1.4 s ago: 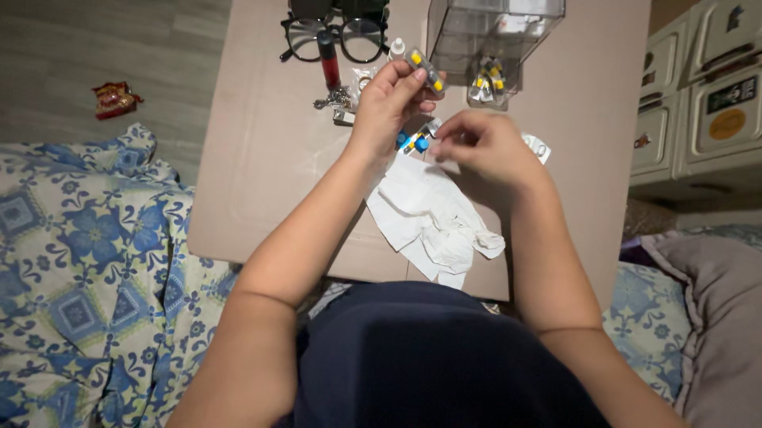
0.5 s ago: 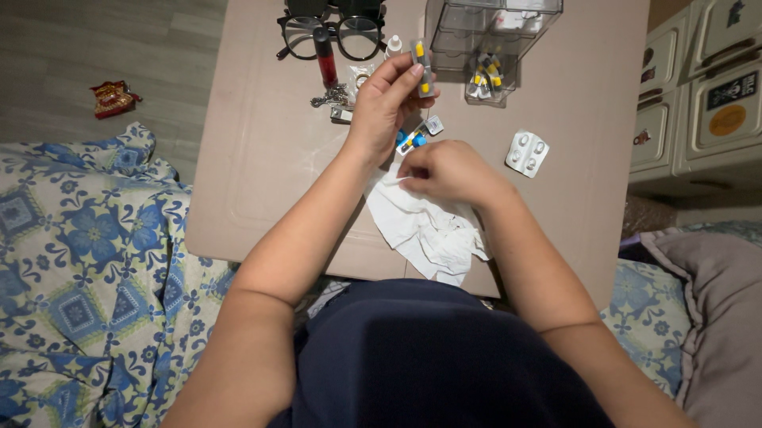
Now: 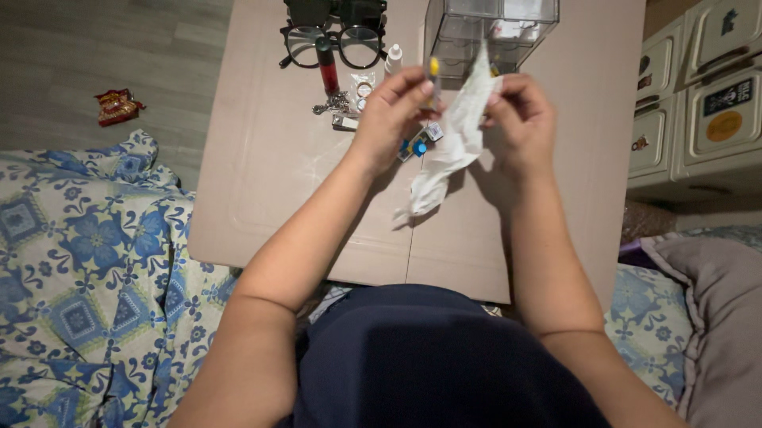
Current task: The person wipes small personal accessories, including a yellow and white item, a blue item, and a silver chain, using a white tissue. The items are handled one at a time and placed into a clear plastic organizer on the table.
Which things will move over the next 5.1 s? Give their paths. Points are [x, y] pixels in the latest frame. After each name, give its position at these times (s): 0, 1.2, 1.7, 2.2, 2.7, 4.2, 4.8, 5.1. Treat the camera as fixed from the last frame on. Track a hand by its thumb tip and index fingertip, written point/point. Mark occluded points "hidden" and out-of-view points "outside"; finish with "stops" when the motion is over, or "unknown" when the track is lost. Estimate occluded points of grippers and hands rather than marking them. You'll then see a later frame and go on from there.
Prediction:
white tissue: [455, 140] [452, 176] [464, 173] [468, 171] [446, 179] [479, 163] [458, 200] [456, 221]
blister strip of yellow-gray capsules: [435, 76] [452, 88] [460, 96] [459, 98] [448, 85] [497, 92] [485, 126] [495, 93]
left hand: [426, 87]/[434, 77] [438, 103]/[441, 96] [445, 114]/[444, 113] [445, 114]/[443, 112] [435, 99]/[436, 96] [440, 106]/[439, 98] [464, 159]/[473, 131] [464, 185]/[472, 164]
right hand: [489, 96]/[494, 91] [462, 112]/[458, 101] [472, 101]/[467, 98] [473, 101]/[469, 101] [447, 117]/[450, 111] [496, 104]/[511, 100] [487, 129]/[496, 119] [492, 97]/[503, 94]

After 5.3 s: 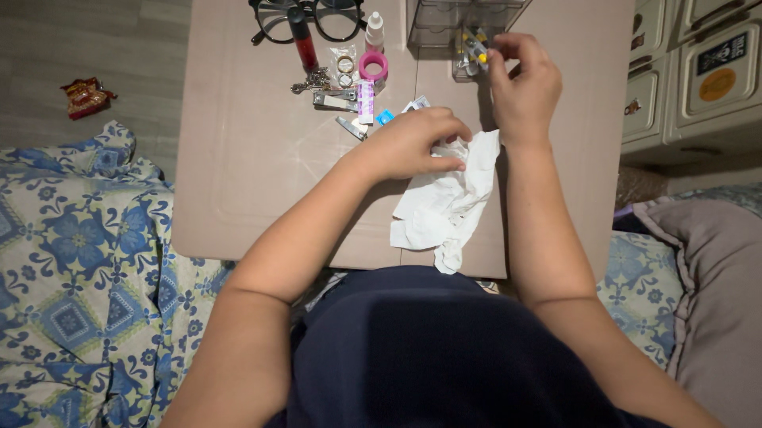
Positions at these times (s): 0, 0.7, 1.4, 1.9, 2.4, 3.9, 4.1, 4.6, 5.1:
blister strip of yellow-gray capsules: [481, 56] [474, 45] [468, 33] stops
small blue pill packet: [385, 118] hidden hidden [420, 95] [430, 75] [432, 68] stops
left hand: [459, 170]/[464, 141] [462, 160]/[460, 133] [416, 90]/[412, 78] [417, 96]/[419, 89] [426, 84]/[425, 74] [430, 79]/[421, 74] [430, 77]/[424, 69] [427, 78]/[424, 69] [429, 74]/[426, 76]
right hand: [493, 50]/[500, 42] [455, 74]/[472, 45] [440, 93]/[448, 83] [426, 138]/[432, 115] [439, 84]/[440, 73] [442, 79]/[439, 69] [442, 79]/[440, 70] [440, 78]/[440, 62] [439, 77]/[441, 60]

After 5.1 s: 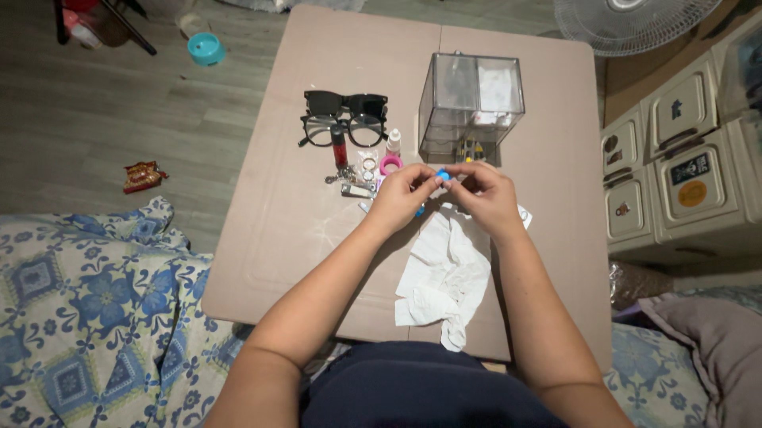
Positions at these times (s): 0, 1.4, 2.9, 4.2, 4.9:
white tissue: [445, 275] [445, 275] [445, 275] [445, 275] [434, 240]
blister strip of yellow-gray capsules: hidden [426, 205] [435, 189] [436, 173] [441, 171]
small blue pill packet: [443, 176] [482, 165] stops
left hand: [439, 180]/[437, 182] [423, 202]/[418, 197] [431, 182]/[432, 179] [432, 180]/[436, 170] [433, 176]/[439, 168]
right hand: [447, 183]/[448, 172] [435, 199]/[436, 190] [441, 187]/[443, 182] [449, 216]/[450, 209] [450, 176]/[458, 170]

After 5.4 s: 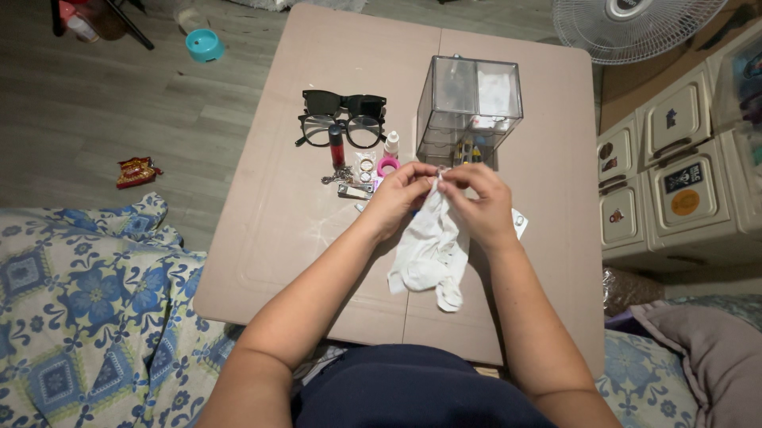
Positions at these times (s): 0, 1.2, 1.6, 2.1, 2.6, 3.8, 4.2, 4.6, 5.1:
white tissue: [431, 245] [415, 244] [416, 231] [434, 225] [430, 217] [420, 220] [417, 225] stops
blister strip of yellow-gray capsules: [438, 176] [424, 173] [432, 171] [464, 161] [462, 159] [439, 177] [435, 178] stops
left hand: [430, 179]/[436, 174] [416, 169]/[417, 161] [420, 172]/[421, 161] [437, 189]/[446, 181] [428, 179]/[439, 176] [429, 178]/[439, 179] stops
right hand: [440, 186]/[447, 175] [432, 194]/[435, 178] [450, 185]/[450, 175] [467, 170]/[471, 163] [469, 171]/[470, 161] [454, 180]/[453, 169] [447, 186]/[447, 174] [442, 189]/[443, 178] [440, 190]/[440, 177]

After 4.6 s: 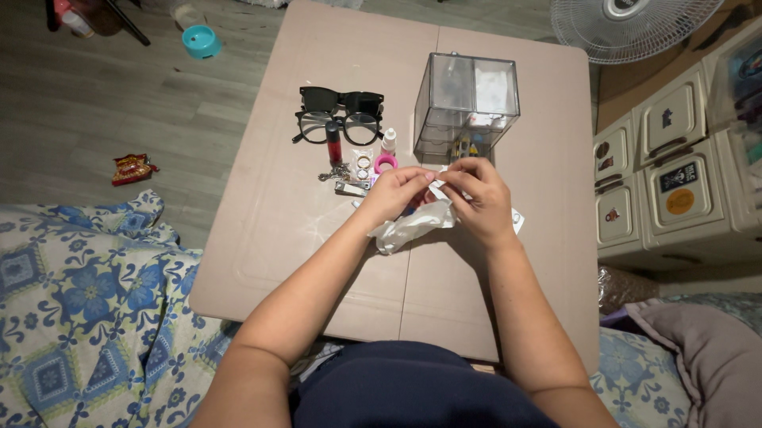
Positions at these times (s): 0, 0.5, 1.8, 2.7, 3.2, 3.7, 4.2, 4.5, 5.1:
white tissue: [414, 224] [415, 223] [418, 213] [410, 216] [412, 259] [428, 270] [433, 282] stops
blister strip of yellow-gray capsules: [436, 178] [434, 179] [434, 172] [433, 159] [435, 158] [435, 160] [435, 182] [437, 178] [475, 158]
left hand: [428, 176]/[439, 182] [428, 178]/[442, 181] [422, 171]/[432, 177] [411, 163]/[423, 168] [411, 163]/[423, 166] [412, 164]/[424, 167] [423, 173]/[428, 187] [421, 168]/[426, 184] [429, 181]/[429, 174]
right hand: [441, 186]/[442, 175] [439, 187]/[439, 174] [456, 175]/[457, 164] [456, 183]/[461, 172] [435, 228]/[445, 224] [452, 212]/[451, 214] [450, 185]/[452, 173] [450, 186]/[451, 177] [481, 161]/[492, 165]

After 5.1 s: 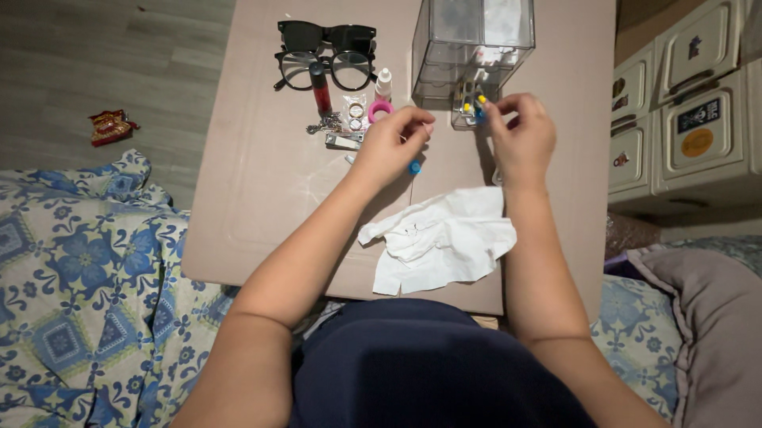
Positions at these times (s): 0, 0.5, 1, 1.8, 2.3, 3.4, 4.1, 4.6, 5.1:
small blue pill packet: [414, 168] [414, 168] [420, 165] [428, 160] [437, 136] [435, 129] stops
left hand: [428, 130]/[428, 122] [434, 149]/[433, 138] [422, 163]/[425, 161] [421, 167]/[426, 161] [433, 136]/[433, 130] [428, 131]/[431, 125] [432, 133]/[434, 133] stops
right hand: [487, 105]/[500, 110] [469, 117]/[483, 103] [469, 119]/[475, 117] [431, 171]/[436, 157] [435, 146]/[439, 135] [444, 136]/[445, 132] [447, 132]/[447, 127] [440, 141]/[443, 126] [436, 140]/[442, 122]

